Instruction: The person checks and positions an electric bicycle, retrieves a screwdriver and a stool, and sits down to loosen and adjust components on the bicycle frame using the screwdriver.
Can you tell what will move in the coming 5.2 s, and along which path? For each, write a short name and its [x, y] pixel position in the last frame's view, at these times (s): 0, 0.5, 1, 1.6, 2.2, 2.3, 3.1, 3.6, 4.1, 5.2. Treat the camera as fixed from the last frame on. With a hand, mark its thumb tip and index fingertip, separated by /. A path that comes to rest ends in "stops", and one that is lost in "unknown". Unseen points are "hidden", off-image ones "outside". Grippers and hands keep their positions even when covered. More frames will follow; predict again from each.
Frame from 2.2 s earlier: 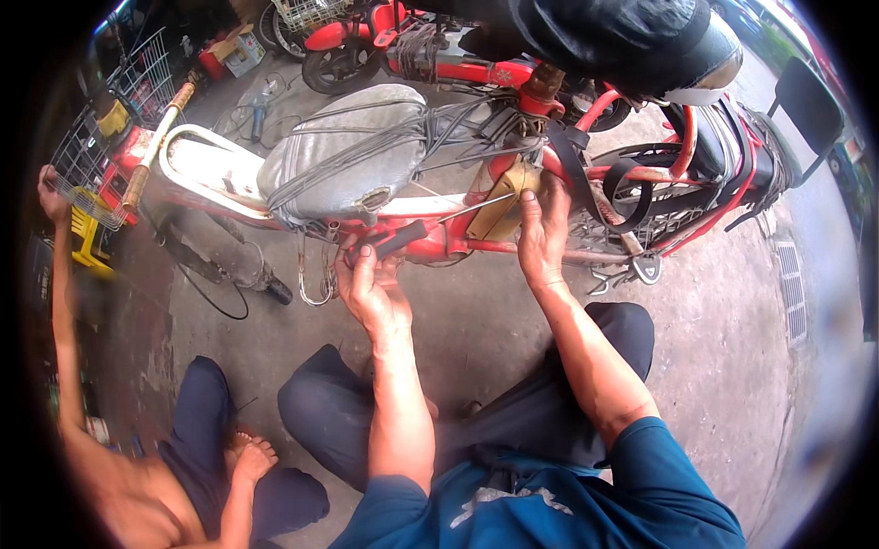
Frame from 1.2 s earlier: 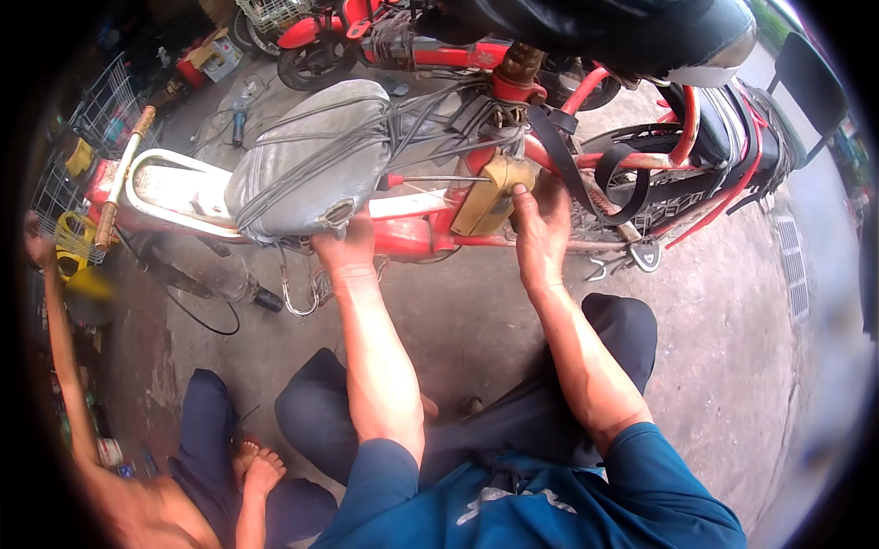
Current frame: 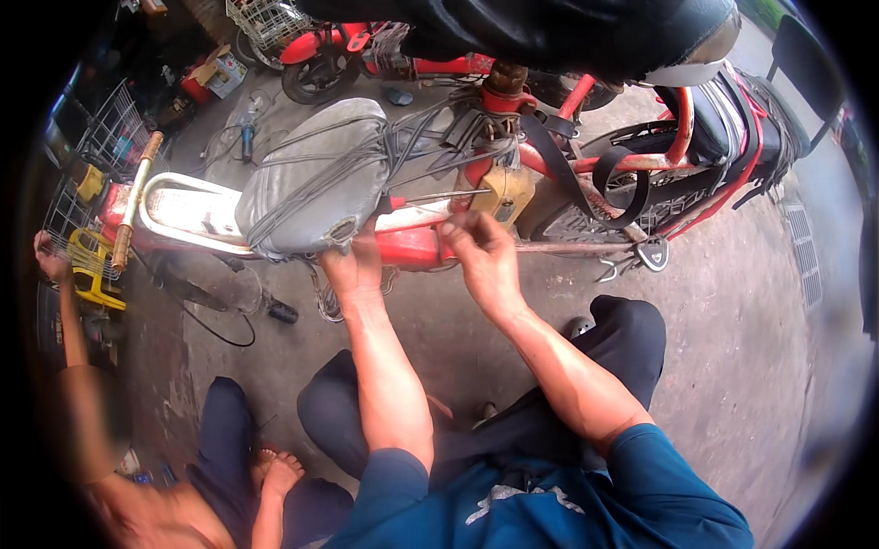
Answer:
red and black screwdriver: [407, 202] [412, 204] [427, 203] [419, 212] [412, 212] [415, 204] [403, 210] [408, 202] [412, 203] [401, 207]
left hand: [328, 212]/[337, 185] [349, 242]/[349, 222] [305, 275]/[338, 269] [301, 286]/[309, 277] [256, 257]/[268, 256] [261, 258]/[275, 256] [337, 222]/[337, 206] [342, 212]/[342, 200] [349, 210]/[344, 196] [358, 226]/[360, 213]
right hand: [454, 226]/[455, 221] [406, 198]/[400, 201] [415, 197]/[406, 202] [418, 202]/[410, 205] [416, 200]/[407, 200] [416, 195]/[407, 195] [409, 198]/[404, 200] [437, 188]/[422, 189] [442, 188]/[428, 191] [330, 249]/[335, 228]

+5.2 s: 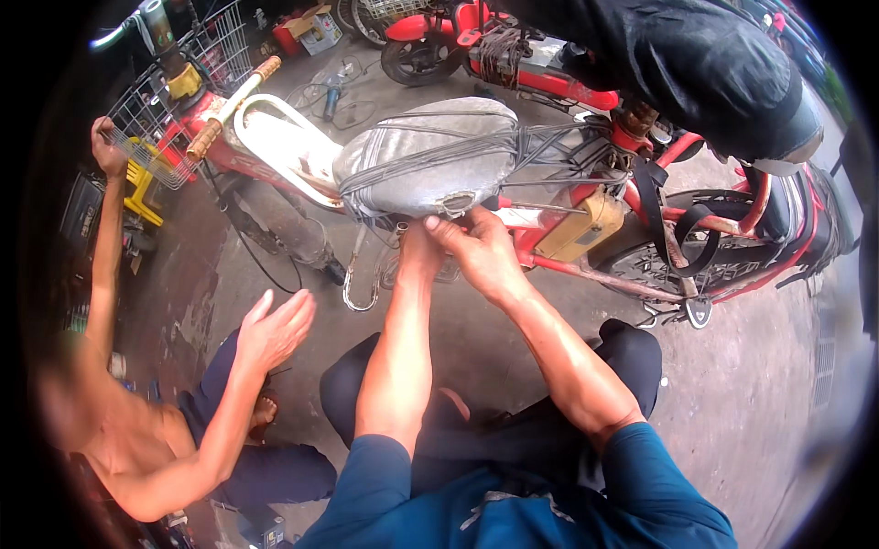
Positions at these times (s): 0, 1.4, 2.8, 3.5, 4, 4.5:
left hand: [445, 209]/[448, 197] [438, 179]/[434, 165] [444, 176]/[435, 162] [452, 178]/[444, 176] [447, 183]/[445, 173] [443, 168]/[442, 169]
right hand: [431, 220]/[433, 204] [617, 200]/[605, 193] [608, 191]/[608, 185] [615, 246]/[621, 237] [570, 228]/[554, 228] [507, 201]/[500, 186]

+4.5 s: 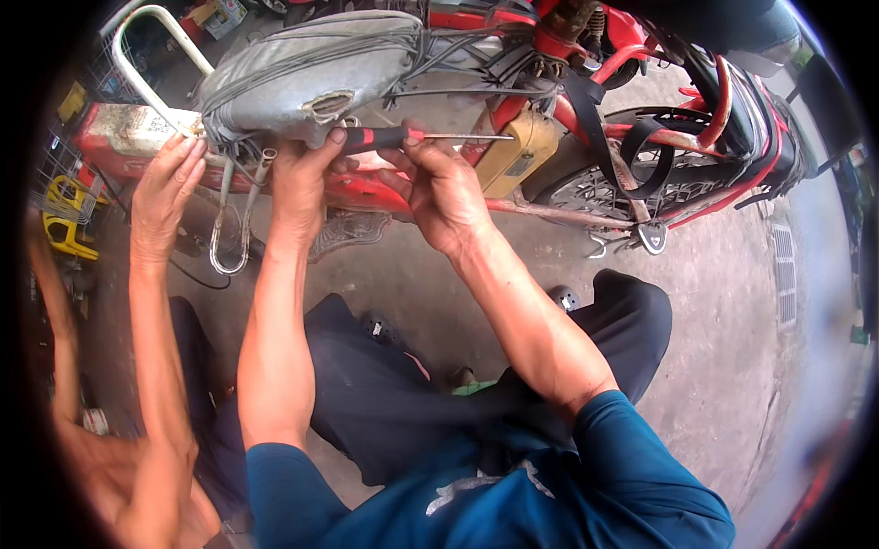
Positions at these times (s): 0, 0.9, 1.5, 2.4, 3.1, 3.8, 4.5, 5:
red and black screwdriver: [418, 136] [410, 139] [407, 143] [403, 139] [405, 140] [400, 143] [384, 149] [394, 147]
left hand: [338, 118]/[340, 120] [338, 133]/[335, 124] [337, 133]/[333, 129] [332, 135]/[327, 127] [333, 137]/[326, 124] [325, 138]/[315, 121] [315, 151]/[314, 132] [324, 137]/[322, 131]
right hand: [417, 142]/[408, 127] [404, 133]/[396, 134] [402, 127]/[393, 134] [401, 131]/[397, 136] [542, 161]/[546, 160] [539, 122]/[532, 108] stops

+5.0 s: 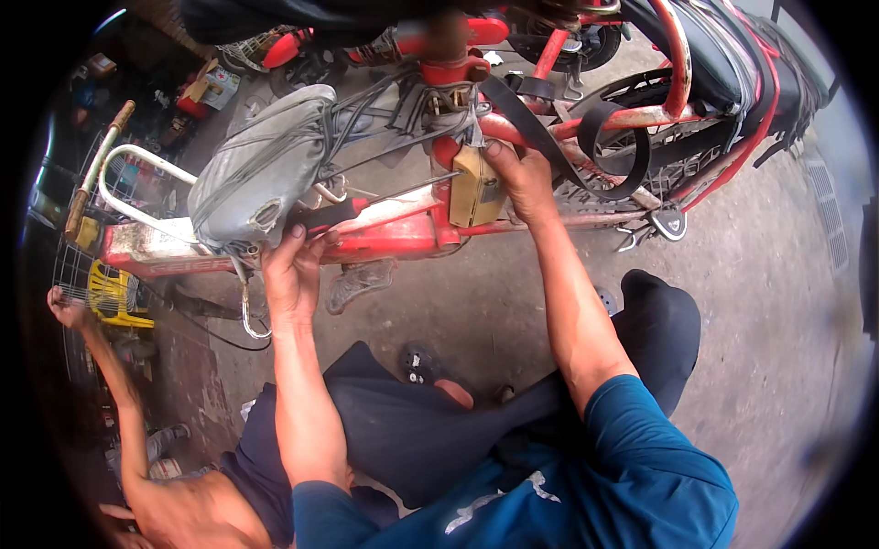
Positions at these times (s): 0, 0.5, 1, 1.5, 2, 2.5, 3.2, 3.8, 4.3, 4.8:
red and black screwdriver: [365, 203] [368, 205] [369, 206] [336, 282] [376, 356] [411, 355] [515, 428] [668, 504] hidden hidden
green wheeled stool: hidden hidden hidden hidden hidden hidden hidden [814, 400] hidden [791, 494]
left hand: [297, 214]/[298, 206] [305, 228]/[301, 218] [295, 221]/[297, 213] [271, 296]/[279, 298] [280, 367]/[303, 351] [347, 368]/[351, 348] [435, 334]/[418, 329] outside unknown
right hand: [488, 144]/[491, 119] [492, 143]/[491, 123] [499, 142]/[497, 125] [581, 254]/[601, 218] [637, 399]/[637, 400] [635, 377]/[642, 375] [650, 473]/[661, 465] unknown

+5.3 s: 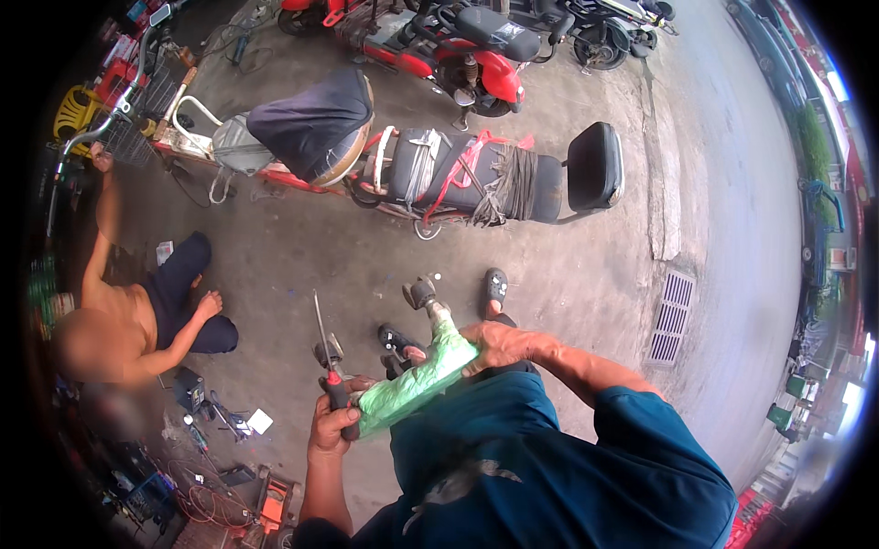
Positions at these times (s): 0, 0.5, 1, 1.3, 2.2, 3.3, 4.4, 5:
red and black screwdriver: [332, 375] [435, 419] [473, 444] [482, 450] [450, 482] [521, 487] [611, 356] [598, 287]
green wheeled stool: [412, 377] [483, 382] [504, 397] [507, 406] [476, 453] [544, 445] [607, 295] [571, 227]
red electric bicycle with wrapped seats: [343, 162] [347, 176] [357, 166] [357, 162] [337, 208] [324, 260] stops
left hand: [360, 418]/[371, 388] [483, 435]/[466, 419] [512, 438]/[498, 431] [517, 439]/[502, 434] [484, 476]/[472, 473] [537, 470]/[525, 469] [624, 326]/[615, 332] [593, 254]/[591, 260]
right hand: [474, 369]/[460, 346] [581, 228]/[574, 224] [571, 184]/[561, 187] [570, 183]/[562, 188] [519, 288]/[504, 291] [595, 266]/[593, 269] [561, 170]/[560, 169] [432, 128]/[433, 129]

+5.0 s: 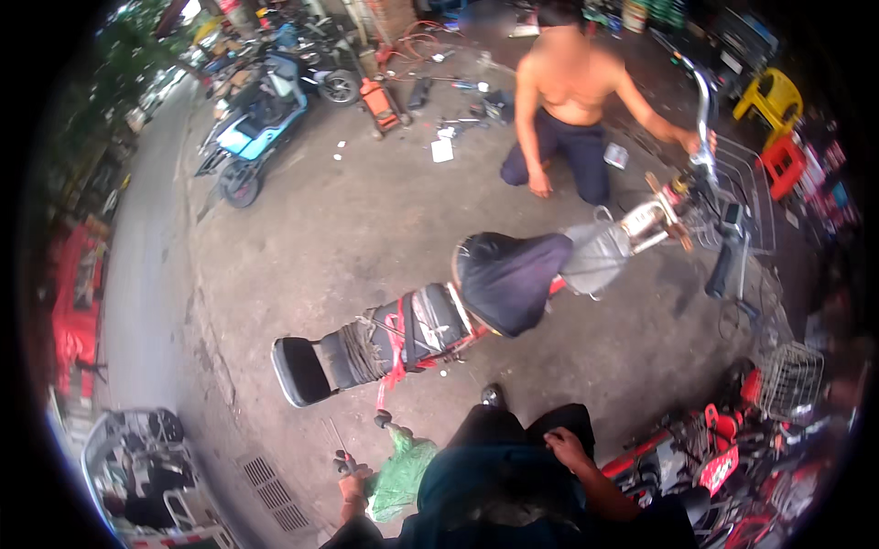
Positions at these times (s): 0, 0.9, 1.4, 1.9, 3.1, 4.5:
red and black screwdriver: [342, 456] [506, 504] hidden hidden [519, 362] [546, 299]
green wheeled stool: [398, 475] [524, 466] hidden hidden hidden hidden
left hand: [367, 472]/[364, 467] [530, 503]/[526, 502] [532, 460]/[525, 464] [555, 444]/[552, 448] [541, 354]/[527, 350] [532, 309]/[533, 304]
right hand: [548, 436]/[548, 436] [597, 406]/[596, 400] [583, 373]/[589, 370] [574, 362]/[578, 360] [541, 332]/[538, 339] [599, 267]/[588, 265]

